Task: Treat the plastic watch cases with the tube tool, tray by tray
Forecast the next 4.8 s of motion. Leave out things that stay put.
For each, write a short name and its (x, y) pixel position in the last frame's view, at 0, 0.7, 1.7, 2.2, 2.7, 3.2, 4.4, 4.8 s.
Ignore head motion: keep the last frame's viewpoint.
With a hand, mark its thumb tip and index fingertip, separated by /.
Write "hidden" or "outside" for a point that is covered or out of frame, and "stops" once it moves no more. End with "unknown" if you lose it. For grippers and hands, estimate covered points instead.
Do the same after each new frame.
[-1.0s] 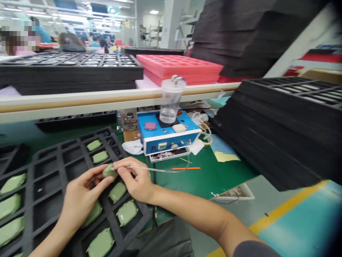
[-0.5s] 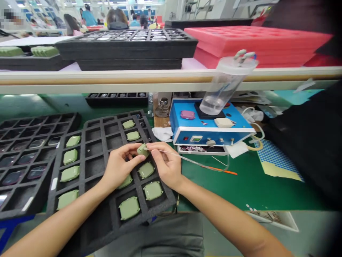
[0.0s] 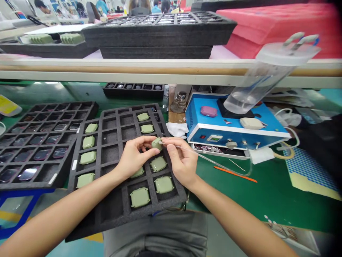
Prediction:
clear tube tool with nozzle: (197, 153) (201, 155) (203, 161) (181, 157) (186, 156) (193, 157) (195, 155) (199, 155)
green plastic watch case: (157, 143) (156, 143) (138, 151) (138, 151) hidden hidden hidden hidden
green plastic watch case: (85, 180) (85, 180) (85, 180) (83, 197) (139, 146) (155, 144) (156, 143) (156, 140)
left hand: (160, 150)/(158, 140) (160, 149)/(158, 139) (114, 153)/(123, 149) (90, 199)/(90, 188) (140, 151)/(144, 139) (161, 152)/(159, 141) (161, 151)/(160, 139) (162, 148)/(157, 137)
right hand: (170, 146)/(164, 144) (170, 144)/(164, 143) (172, 150)/(167, 148) (168, 153)/(166, 151) (171, 152)/(170, 150) (170, 149)/(164, 147) (169, 147)/(164, 146) (169, 145)/(164, 143)

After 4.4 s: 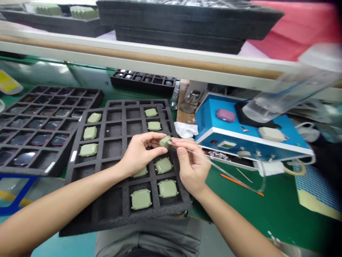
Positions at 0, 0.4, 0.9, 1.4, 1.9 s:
clear tube tool with nozzle: (209, 161) (213, 162) (218, 157) (212, 155) (216, 164)
green plastic watch case: (166, 142) (166, 139) (168, 134) (168, 136) (168, 140)
left hand: (169, 151)/(168, 138) (170, 148)/(165, 135) (165, 142)/(163, 130) unknown
right hand: (179, 148)/(174, 146) (180, 146)/(174, 143) (181, 137)/(175, 138) (181, 138)/(173, 139) (181, 145)/(173, 143)

